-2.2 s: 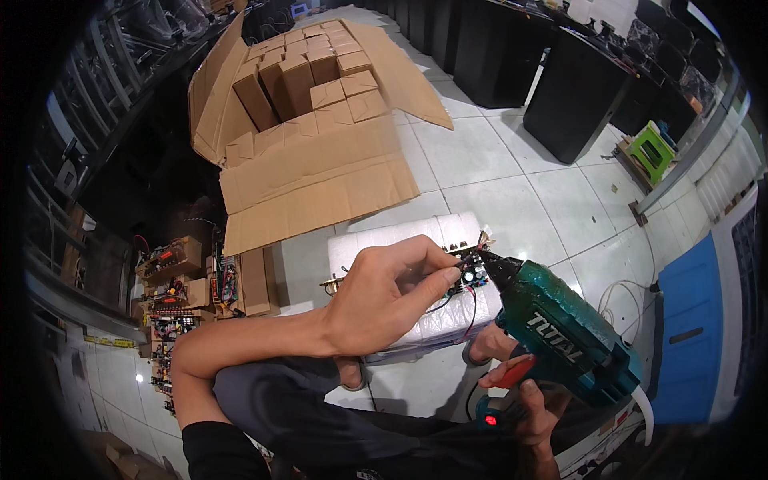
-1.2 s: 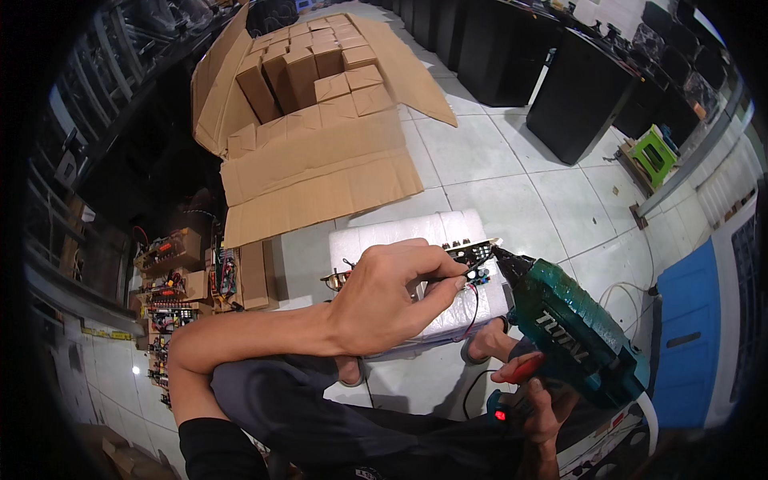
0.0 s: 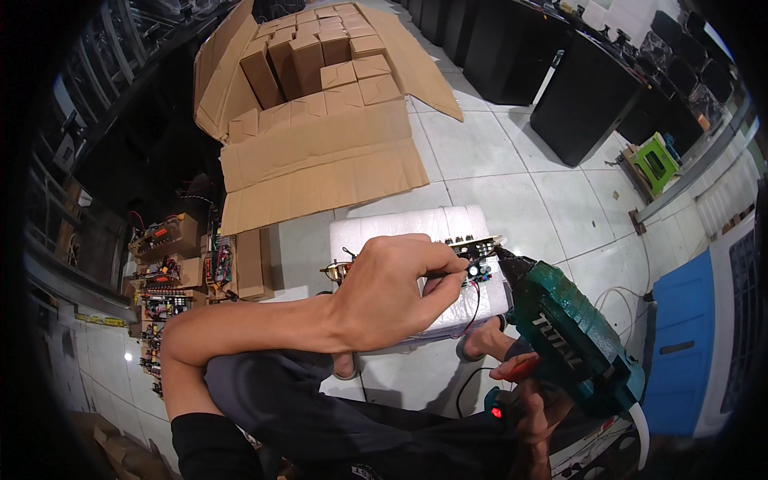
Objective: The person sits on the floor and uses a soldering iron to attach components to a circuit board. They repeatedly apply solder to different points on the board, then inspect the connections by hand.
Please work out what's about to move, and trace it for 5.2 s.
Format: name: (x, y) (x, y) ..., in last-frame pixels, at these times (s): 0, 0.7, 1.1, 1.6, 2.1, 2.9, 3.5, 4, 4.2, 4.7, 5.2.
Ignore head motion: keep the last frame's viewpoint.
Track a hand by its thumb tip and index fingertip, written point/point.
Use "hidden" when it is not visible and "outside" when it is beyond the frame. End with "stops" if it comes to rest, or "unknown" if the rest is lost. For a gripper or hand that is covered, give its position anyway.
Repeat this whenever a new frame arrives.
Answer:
left hand: (454, 280)/(455, 268) (457, 277)/(458, 265) (459, 280)/(458, 268) (460, 279)/(457, 268) (462, 276)/(461, 265) (457, 284)/(459, 277) (460, 276)/(460, 271) (457, 281)/(457, 271) (456, 278)/(456, 270) (456, 274)/(457, 268) (458, 264)/(457, 264)
right hand: (528, 388)/(518, 361) (519, 390)/(531, 340) (522, 386)/(535, 337) (519, 387)/(531, 339) (518, 389)/(522, 347) (515, 390)/(520, 353) stops

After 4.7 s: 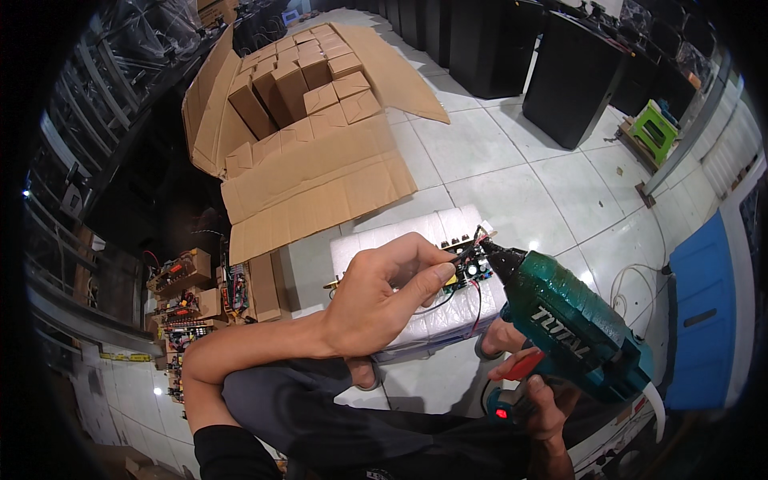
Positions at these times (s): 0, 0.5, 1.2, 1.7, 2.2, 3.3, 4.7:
black cable with white connector: (463, 252) (459, 248) (439, 234) (446, 249) (447, 249) (453, 253) (460, 258)
left hand: (441, 277)/(443, 271) (441, 268)/(442, 267) (427, 248)/(419, 251) (441, 265)/(426, 278) (441, 268)/(428, 281) (444, 273)/(435, 280) (443, 279)/(440, 273)
right hand: (528, 381)/(522, 346) (521, 384)/(519, 346) (525, 385)/(517, 352) (516, 387)/(516, 344) (520, 382)/(511, 359) stops

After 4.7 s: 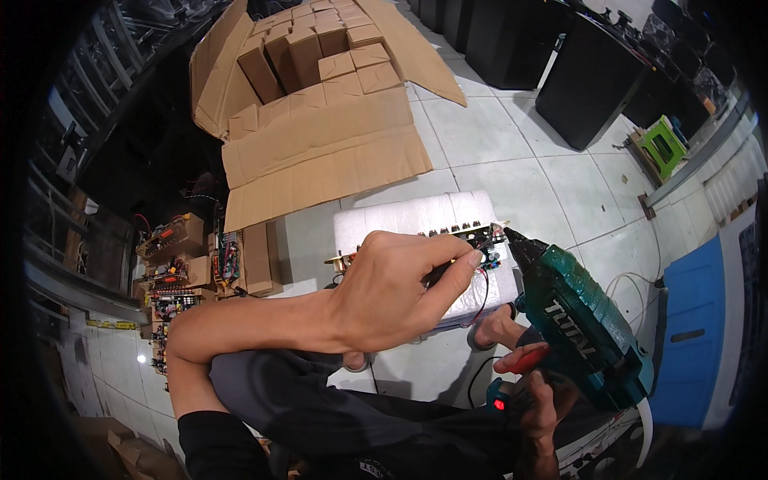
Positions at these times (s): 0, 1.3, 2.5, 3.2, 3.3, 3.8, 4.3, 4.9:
teal hot glue gun: (580, 324) (576, 330) (581, 329) (573, 332) (577, 328) (578, 329) (567, 335) (570, 334)
left hand: (464, 264)/(460, 257) (463, 241)/(459, 276) (465, 252)/(461, 271) (463, 243)/(465, 269) (464, 242)/(466, 269) (457, 238)/(447, 277) (457, 239)/(445, 281) (464, 239)/(454, 281)
right hand: (525, 376)/(519, 350) (523, 376)/(512, 361) (524, 378)/(511, 362) (521, 379)/(509, 365) (521, 378)/(510, 364) (523, 378)/(510, 364) (514, 383)/(514, 354) (520, 381)/(514, 356)

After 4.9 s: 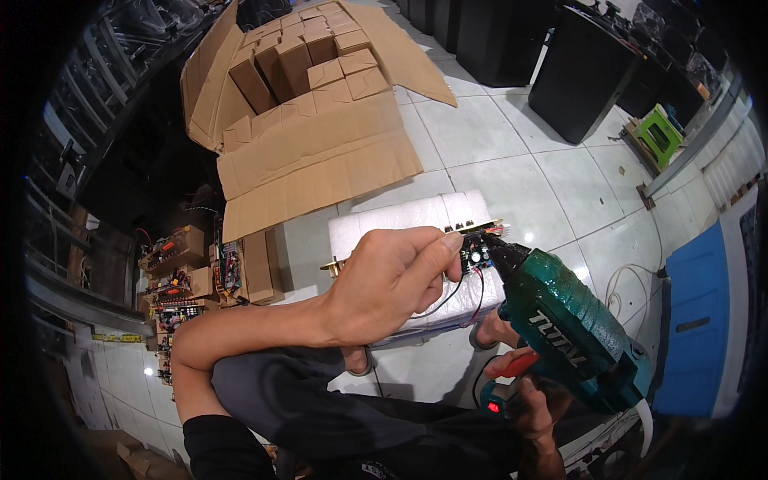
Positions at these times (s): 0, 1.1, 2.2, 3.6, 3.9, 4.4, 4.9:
black cable with white connector: (474, 230) (479, 243) (478, 246) (466, 244) stops
left hand: (451, 240)/(445, 282) (456, 267)/(460, 247) (457, 267)/(463, 261) (444, 264)/(437, 271) (444, 265)/(446, 261) (445, 270)/(440, 272) (441, 266)/(446, 253)
right hand: (517, 379)/(510, 355) (530, 379)/(517, 351) (529, 377)/(521, 339) (515, 383)/(521, 341) (513, 386)/(525, 332) (528, 375)/(529, 339) (517, 381)/(520, 346)

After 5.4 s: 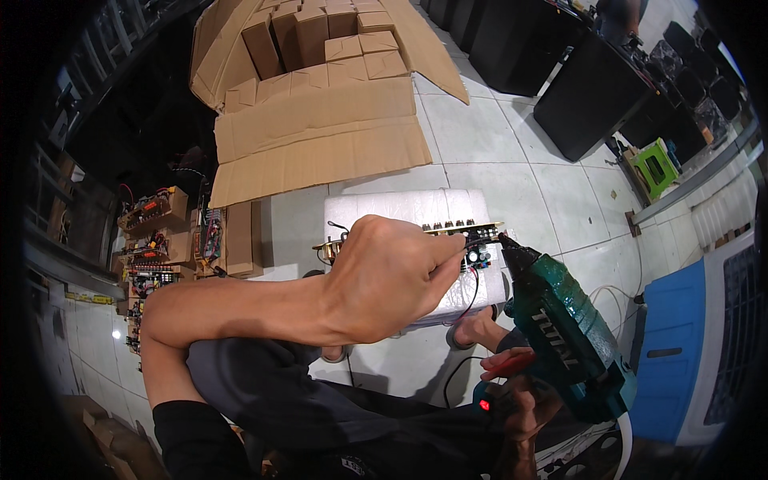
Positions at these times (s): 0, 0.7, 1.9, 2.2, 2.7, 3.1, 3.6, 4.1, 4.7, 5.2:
teal hot glue gun: (566, 334) (578, 324) (573, 332) (574, 333) (574, 332) (563, 329) (566, 326) (590, 310) (690, 385) (590, 397)
black cable with white connector: (478, 244) (478, 245) (477, 232) (476, 236) (481, 242) (480, 245) (491, 243) (481, 265) (396, 174) (400, 150)
left hand: (455, 260)/(445, 259) (455, 259)/(441, 262) (449, 251)/(453, 236) (448, 252)/(449, 238) (451, 256)/(454, 241) (456, 261)/(458, 249) (465, 257)/(471, 247) (456, 265)/(454, 270) (390, 188)/(392, 197) (392, 162)/(388, 164)
right hand: (518, 377)/(509, 351) (535, 374)/(526, 340) (522, 379)/(525, 337) (518, 386)/(517, 341) (522, 381)/(529, 331) (522, 378)/(515, 344) (526, 371)/(522, 341) (562, 369)/(532, 337) (666, 413)/(655, 392) (588, 400)/(579, 400)

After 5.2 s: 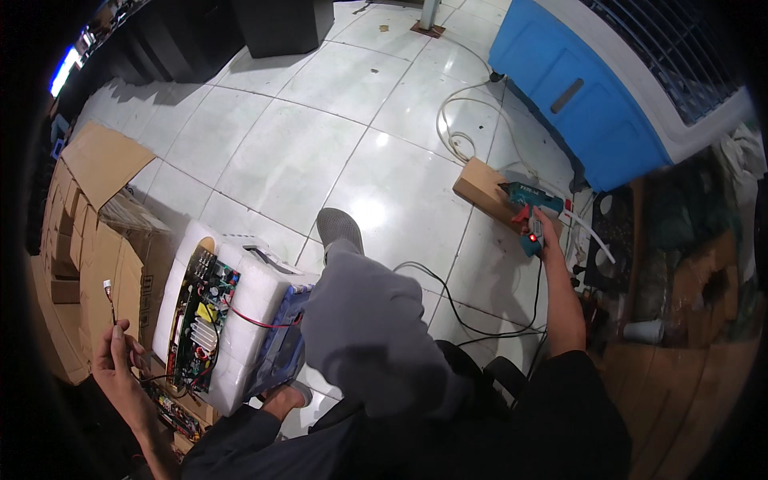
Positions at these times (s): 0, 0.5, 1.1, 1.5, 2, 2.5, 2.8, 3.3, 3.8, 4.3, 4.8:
teal hot glue gun: (532, 202) (519, 195) (505, 204) hidden hidden hidden hidden hidden hidden hidden hidden
black cable with white connector: (114, 312) (126, 313) (133, 334) (126, 326) (154, 330) (156, 338) (155, 341) (157, 340) (154, 339) stops
left hand: (116, 329)/(123, 322) (131, 321)/(144, 320) (142, 352)/(152, 344) (139, 358)/(145, 343) (161, 360)/(159, 345) (159, 366)/(153, 352) (160, 369)/(152, 354) (162, 367)/(156, 352) (159, 368)/(157, 356) (157, 366)/(157, 355) (151, 370)/(152, 358)
right hand: (534, 205)/(526, 212) (534, 207)/(537, 210) (471, 112)/(475, 107) (124, 196)/(133, 183) (135, 283)/(150, 281) (146, 296)/(158, 292) (145, 306)/(158, 303) (149, 315)/(163, 309) (149, 309)/(164, 306) (148, 308)/(162, 305) (142, 278)/(160, 282)

